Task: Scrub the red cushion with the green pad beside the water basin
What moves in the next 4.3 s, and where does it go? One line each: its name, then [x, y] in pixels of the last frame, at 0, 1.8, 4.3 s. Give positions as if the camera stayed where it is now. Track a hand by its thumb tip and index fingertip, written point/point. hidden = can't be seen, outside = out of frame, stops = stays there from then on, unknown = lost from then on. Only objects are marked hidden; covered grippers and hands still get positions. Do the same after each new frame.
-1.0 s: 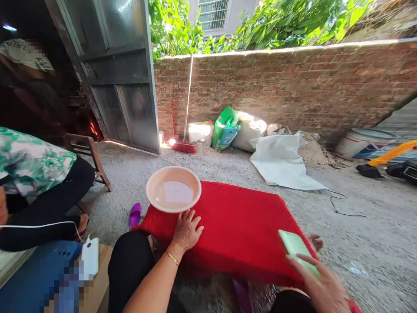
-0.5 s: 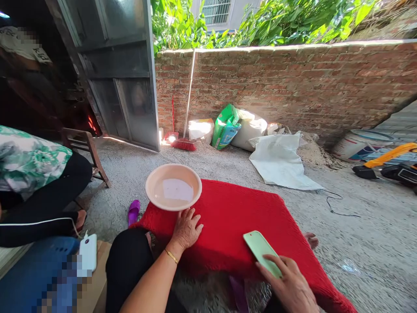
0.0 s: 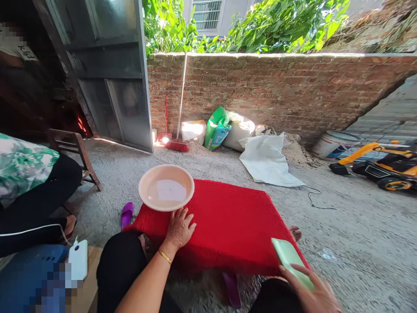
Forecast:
light green scrubbing pad: [291, 263] [308, 273] [234, 230]
left hand: [193, 223]/[193, 216] [189, 221]/[191, 215] [183, 219]/[187, 216]
right hand: [273, 264]/[274, 262] [301, 279]/[305, 276] [237, 242]/[231, 229]

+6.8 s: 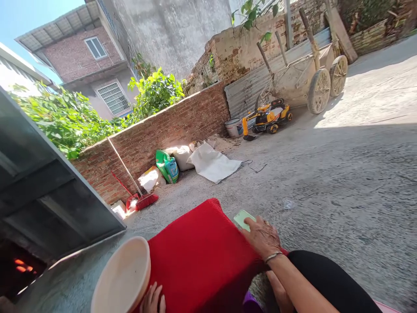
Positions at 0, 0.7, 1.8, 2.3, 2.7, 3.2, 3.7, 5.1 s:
light green scrubbing pad: [246, 222] [256, 225] [233, 236] [204, 263] [254, 227] [249, 229] [246, 239] [240, 254]
right hand: [242, 229]/[242, 226] [257, 234]/[252, 228] [238, 244]/[235, 240] [211, 273]/[207, 267] [250, 234]/[252, 232] [250, 239]/[251, 235] [253, 248]/[250, 242] [250, 263]/[244, 256]

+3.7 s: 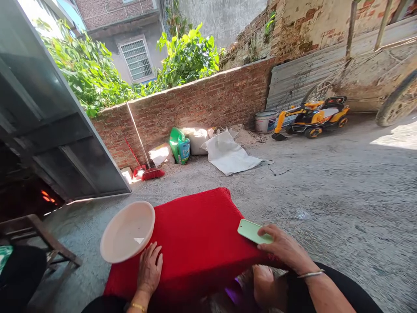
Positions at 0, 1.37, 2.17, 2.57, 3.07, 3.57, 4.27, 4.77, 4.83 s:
light green scrubbing pad: [255, 233] [246, 245] [241, 246] [238, 247] [210, 268] [221, 257] [259, 250] [162, 263] [167, 260]
left hand: [159, 255]/[161, 247] [158, 255]/[160, 248] [158, 255]/[161, 248] [161, 255]/[164, 247] [164, 254]/[167, 247] [160, 260]/[164, 251] [154, 263]/[159, 255] [147, 260]/[153, 256] [147, 260]/[153, 256]
right hand: [261, 243]/[258, 237] [255, 256]/[249, 248] unknown

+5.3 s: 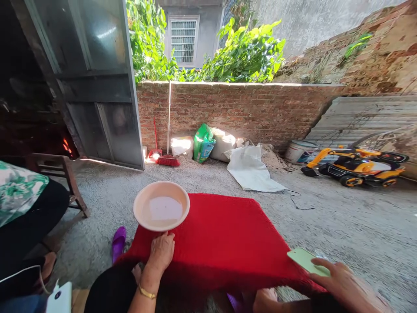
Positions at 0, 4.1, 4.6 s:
light green scrubbing pad: [308, 263] [219, 223] [238, 227]
left hand: [170, 241]/[174, 237] [178, 241]/[183, 236] [181, 241]/[184, 233]
right hand: [300, 264]/[299, 261] [221, 233]/[220, 228] [227, 233]/[227, 229]

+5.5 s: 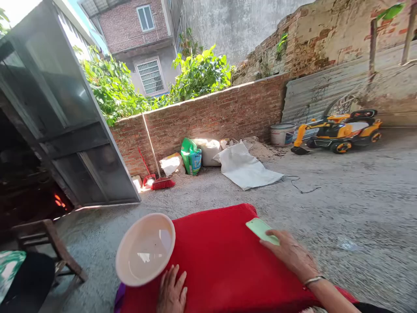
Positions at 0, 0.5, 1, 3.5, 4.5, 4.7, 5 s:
light green scrubbing pad: [263, 231] [218, 239] [258, 233] [238, 213] [227, 211] [264, 212] [254, 220]
left hand: [183, 285]/[184, 271] [194, 304]/[186, 274] [197, 284]/[189, 267] [170, 286]/[176, 280] [170, 289]/[176, 283] [171, 288]/[176, 281] [170, 286]/[175, 278]
right hand: [262, 239]/[262, 236] [223, 248]/[220, 243] [248, 236]/[249, 236] [240, 219]/[240, 217] [228, 217]/[228, 215] [261, 214]/[266, 218] [252, 223]/[255, 224]

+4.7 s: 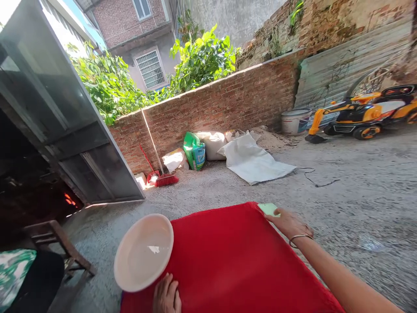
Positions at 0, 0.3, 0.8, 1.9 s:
light green scrubbing pad: [270, 210] [258, 219] [277, 223] [297, 233]
right hand: [267, 213]/[272, 217] [256, 223]/[259, 224] [279, 229]/[279, 228] [291, 240]/[295, 240]

